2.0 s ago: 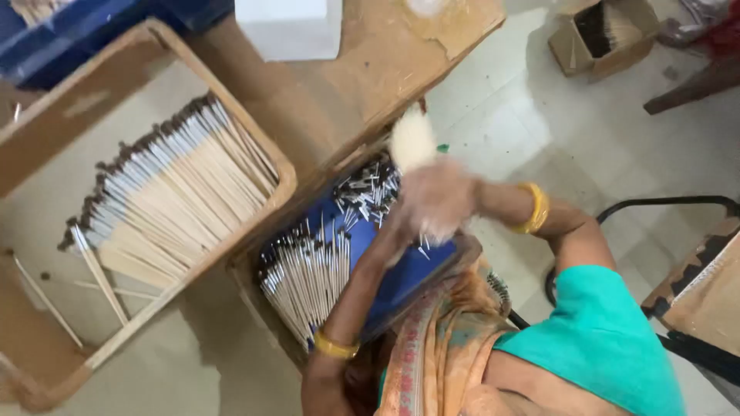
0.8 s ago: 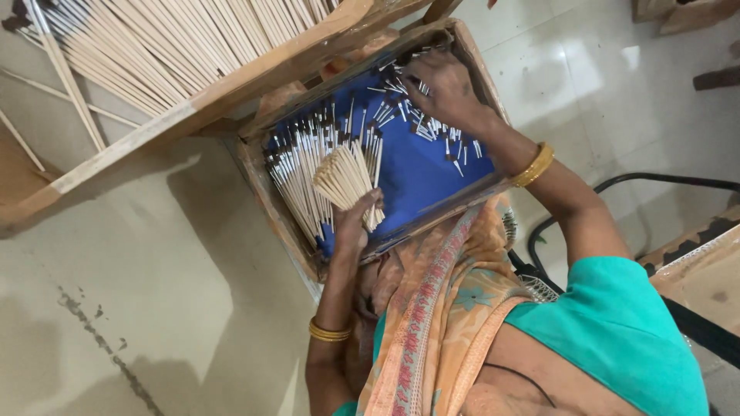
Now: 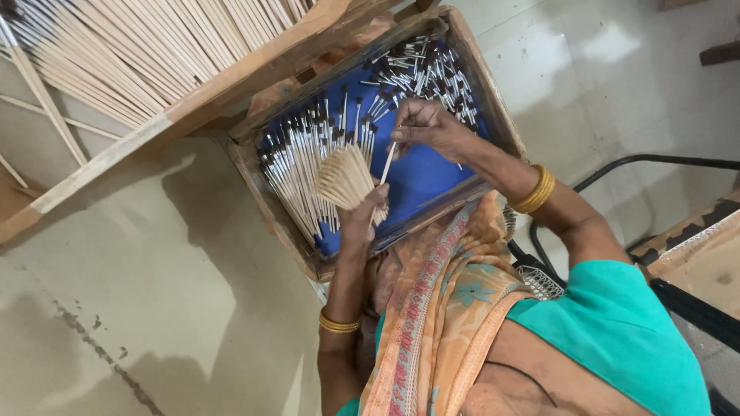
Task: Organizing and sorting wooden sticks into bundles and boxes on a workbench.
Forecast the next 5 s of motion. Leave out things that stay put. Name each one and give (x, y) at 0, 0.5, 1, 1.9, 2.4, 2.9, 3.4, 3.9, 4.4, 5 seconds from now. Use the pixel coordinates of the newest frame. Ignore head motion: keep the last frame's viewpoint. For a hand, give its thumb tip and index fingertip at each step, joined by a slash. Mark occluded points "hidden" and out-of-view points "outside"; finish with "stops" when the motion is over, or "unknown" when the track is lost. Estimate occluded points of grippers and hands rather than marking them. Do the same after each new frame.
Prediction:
bundle of wooden sticks: (350, 185) (339, 204) (347, 191) (352, 187) (342, 205) (349, 197) (346, 206) (339, 192) (357, 193) (330, 200)
wooden-handled paintbrush: hidden hidden hidden hidden hidden hidden hidden (369, 189) (386, 168) (378, 190)
left hand: (380, 190)/(375, 183) (367, 210)/(356, 203) (375, 194)/(368, 185) (389, 196)/(387, 191) (368, 207)/(355, 198) (377, 200)/(376, 193) (372, 213)/(361, 208) (372, 193)/(369, 185) (382, 191)/(374, 183) (359, 203)/(344, 190)
right hand: (397, 133)/(400, 132) (392, 118)/(379, 105) (396, 121)/(394, 122) (413, 143)/(414, 144) (395, 123)/(388, 110) (393, 140)/(388, 145) (385, 97)/(380, 83) (391, 118)/(388, 120) (392, 130)/(392, 132) (372, 120)/(374, 109)

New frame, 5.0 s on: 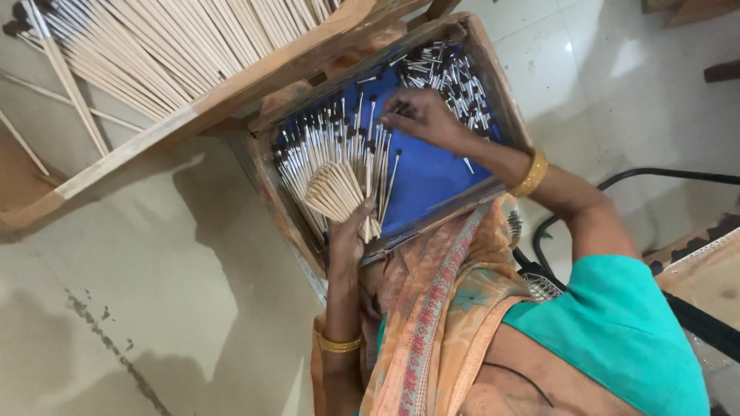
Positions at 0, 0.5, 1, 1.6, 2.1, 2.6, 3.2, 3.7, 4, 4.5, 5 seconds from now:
bundle of wooden sticks: (340, 199) (362, 200) (332, 205) (346, 197) (369, 195) (336, 195) (358, 189) (360, 202) (357, 197) (352, 189) (380, 202)
left hand: (369, 203)/(355, 189) (382, 198)/(372, 190) (361, 210)/(346, 200) (377, 203)/(376, 193) (385, 200)/(372, 190) (367, 197)/(351, 183) (390, 194)/(388, 186) (380, 210)/(364, 198) (378, 211)/(372, 207) (380, 194)/(381, 187) (386, 205)/(379, 192)
right hand: (385, 122)/(388, 112) (392, 147)/(392, 153) (374, 97)/(369, 87) (393, 139)/(388, 142) (391, 147)/(384, 145) (402, 85)/(402, 79) (405, 136)/(408, 134) (397, 163)/(385, 148) (415, 115)/(409, 106) (403, 130)/(398, 130) (394, 151)/(391, 156)

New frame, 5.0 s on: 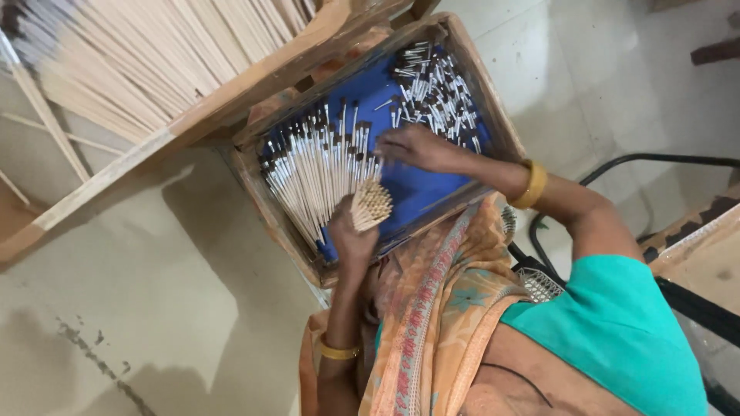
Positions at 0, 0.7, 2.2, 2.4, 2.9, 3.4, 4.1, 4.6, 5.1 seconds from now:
bundle of wooden sticks: (370, 205) (340, 200) (346, 191) (378, 208) (300, 238) (320, 212) (383, 207) (343, 191) (349, 191)
left hand: (376, 208)/(369, 195) (369, 204)/(367, 194) (374, 193)/(374, 186) (384, 199)/(378, 195) (325, 232)/(318, 227) (349, 213)/(347, 202) (380, 205)/(368, 193) (373, 198)/(359, 192) (382, 200)/(379, 192)
right hand: (381, 153)/(379, 157) (385, 136)/(382, 139) (394, 128)/(393, 131) (395, 150)/(397, 155) (346, 181)/(345, 165) (366, 139)/(367, 143) (387, 113)/(383, 113) (399, 98)/(402, 90) (391, 151)/(392, 151)

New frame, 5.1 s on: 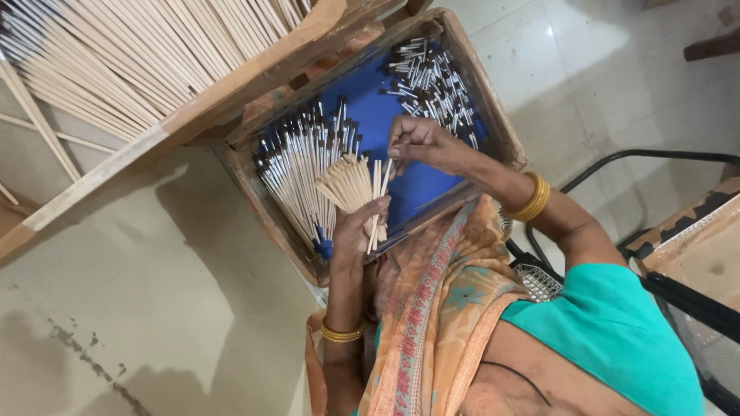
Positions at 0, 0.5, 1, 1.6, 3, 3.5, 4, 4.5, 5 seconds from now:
bundle of wooden sticks: (350, 191) (339, 214) (343, 185) (392, 194) (345, 209) (334, 191) (349, 188) (332, 202) (336, 195)
wooden-handled paintbrush: (379, 205) (373, 162) (373, 162) (373, 162) (373, 162) hidden hidden hidden hidden
wooden-handled paintbrush: hidden hidden (367, 190) (380, 174) stops
left hand: (385, 199)/(381, 191) (364, 220)/(354, 216) (372, 190)/(375, 188) (378, 203)/(376, 191) (367, 213)/(356, 206) (364, 193)/(362, 183) (374, 192)/(372, 184) (357, 207)/(345, 202) (367, 199)/(366, 191)
right hand: (394, 150)/(394, 150) (402, 103)/(393, 88) (395, 125)/(393, 126) (396, 125)/(395, 123) (402, 79)/(402, 70) (399, 98)/(396, 96) (387, 137)/(384, 139) (373, 85)/(368, 74) (379, 145)/(379, 148)

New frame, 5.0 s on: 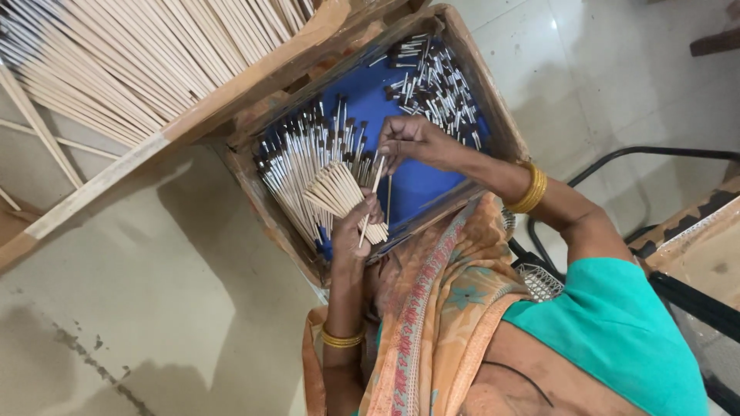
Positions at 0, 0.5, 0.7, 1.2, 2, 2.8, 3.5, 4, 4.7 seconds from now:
bundle of wooden sticks: (341, 196) (330, 206) (377, 212) (326, 207) (388, 197) (342, 189) (332, 210) (337, 195) (339, 215)
left hand: (372, 200)/(371, 192) (364, 208)/(360, 199) (374, 204)/(365, 194) (351, 206)/(337, 203) (387, 196)/(379, 187) (371, 193)/(371, 184) (360, 209)/(345, 204) (369, 196)/(369, 189) (359, 220)/(353, 212)
right hand: (385, 146)/(384, 149) (373, 153)/(375, 153) (373, 151)/(375, 154) (372, 90)/(369, 77) (395, 99)/(391, 96) (398, 124)/(395, 128) (401, 66)/(396, 57) (387, 132)/(385, 136) (422, 53)/(416, 31)

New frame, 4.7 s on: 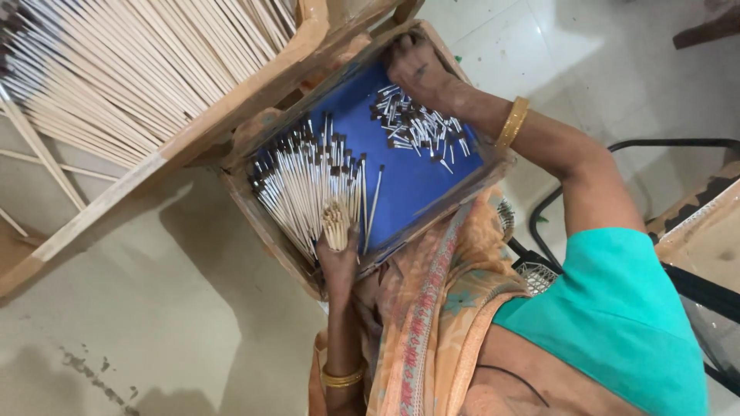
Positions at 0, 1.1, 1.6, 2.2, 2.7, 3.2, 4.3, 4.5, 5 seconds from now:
bundle of wooden sticks: (336, 225) (350, 224) (323, 204) (377, 216) (323, 210) (353, 204) (346, 205) (353, 216) (328, 202)
left hand: (356, 229)/(350, 222) (359, 219)/(350, 212) (354, 203)/(352, 193) (375, 208)/(368, 200) (351, 206)/(338, 197) (370, 199)/(365, 190) (368, 205)/(363, 196) (361, 217)/(355, 209) (354, 202)/(352, 195)
right hand: (407, 65)/(400, 45) (395, 117)/(382, 103) (375, 127)/(374, 125) (380, 154)/(377, 157) (386, 87)/(379, 80) (373, 148)/(376, 149) (375, 153)/(376, 154) (388, 128)/(372, 113) (370, 120)/(369, 121)

